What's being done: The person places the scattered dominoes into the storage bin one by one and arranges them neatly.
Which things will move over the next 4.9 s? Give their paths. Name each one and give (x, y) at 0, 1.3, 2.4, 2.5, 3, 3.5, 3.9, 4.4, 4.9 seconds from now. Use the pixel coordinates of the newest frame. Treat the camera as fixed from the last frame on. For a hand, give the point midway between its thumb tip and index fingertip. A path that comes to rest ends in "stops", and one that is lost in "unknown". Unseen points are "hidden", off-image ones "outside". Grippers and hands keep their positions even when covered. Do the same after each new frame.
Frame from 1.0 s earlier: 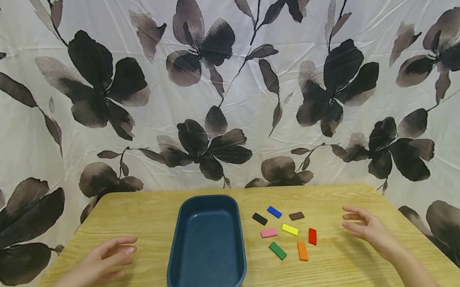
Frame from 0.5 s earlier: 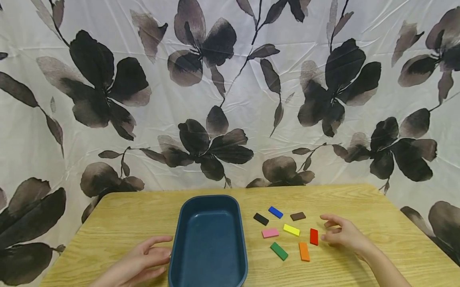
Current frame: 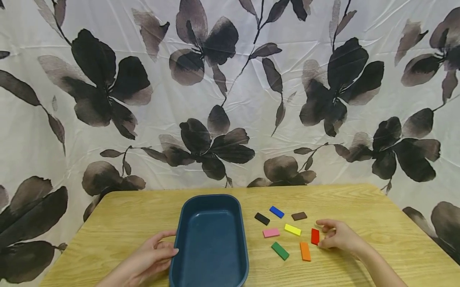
red domino: (315, 237) (313, 232) (306, 215) (305, 212) (298, 207) (282, 199) (271, 195) (257, 193) (234, 195)
right hand: (309, 233) (304, 233) (297, 216) (297, 213) (289, 207) (275, 199) (264, 196) (249, 194) (227, 197)

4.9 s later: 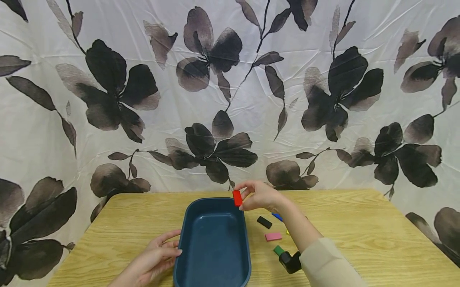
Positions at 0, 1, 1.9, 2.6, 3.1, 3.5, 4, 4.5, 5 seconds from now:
red domino: (237, 198) (207, 206) (198, 219) (201, 225) stops
right hand: (231, 200) (201, 207) (193, 219) (195, 225) (195, 227) (197, 220) (207, 202) (239, 197) (274, 208)

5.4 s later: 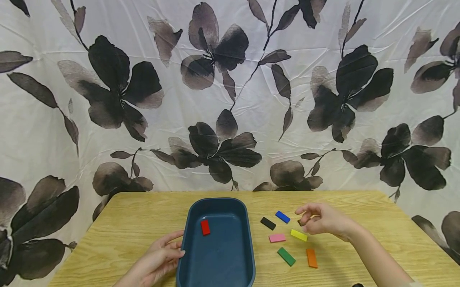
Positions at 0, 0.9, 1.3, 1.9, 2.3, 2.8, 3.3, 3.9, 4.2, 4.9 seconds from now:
orange domino: (312, 257) (312, 257) (311, 258) (309, 246) (301, 237) (290, 228) (280, 219) (262, 214) (253, 213) (233, 205)
right hand: (292, 220) (304, 252) (302, 259) (299, 248) (292, 239) (282, 230) (272, 221) (254, 218) (245, 215) (226, 208)

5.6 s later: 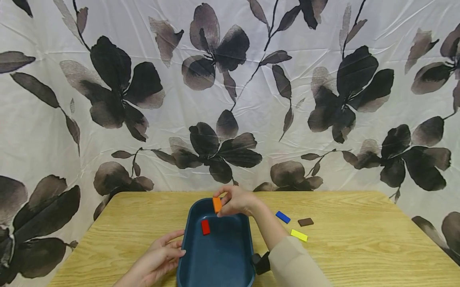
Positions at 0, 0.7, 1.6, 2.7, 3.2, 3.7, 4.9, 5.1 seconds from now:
orange domino: (217, 205) (210, 209) (215, 222) stops
right hand: (211, 206) (203, 210) (208, 222) (210, 214) (219, 198) (241, 199) (284, 247) (284, 251)

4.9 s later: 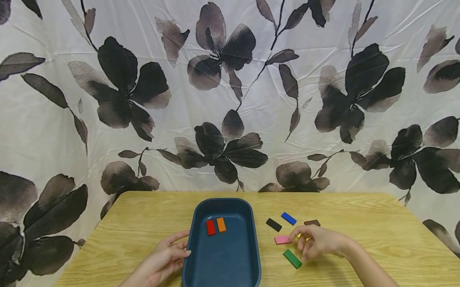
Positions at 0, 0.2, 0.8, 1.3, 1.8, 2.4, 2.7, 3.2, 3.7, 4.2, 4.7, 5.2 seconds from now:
green domino: (293, 259) (293, 259) (293, 258) (294, 261) (292, 250) (286, 242) (283, 236) (277, 227) (266, 219) (259, 214) (248, 211) (239, 208)
right hand: (290, 249) (290, 253) (284, 259) (285, 260) (284, 251) (279, 242) (276, 237) (271, 228) (260, 221) (252, 216) (240, 213) (232, 210)

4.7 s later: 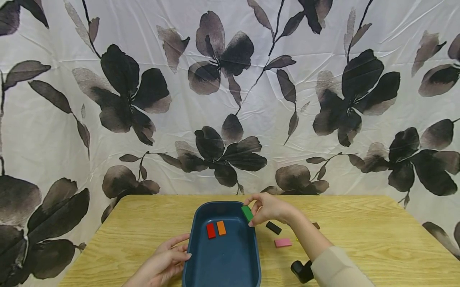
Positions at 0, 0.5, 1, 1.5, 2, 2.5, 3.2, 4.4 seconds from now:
green domino: (247, 214) (239, 211) (233, 208) (227, 207) (225, 208) (227, 215) (228, 221) (229, 227)
right hand: (240, 215) (232, 212) (227, 209) (221, 208) (218, 209) (221, 215) (223, 221) (233, 206)

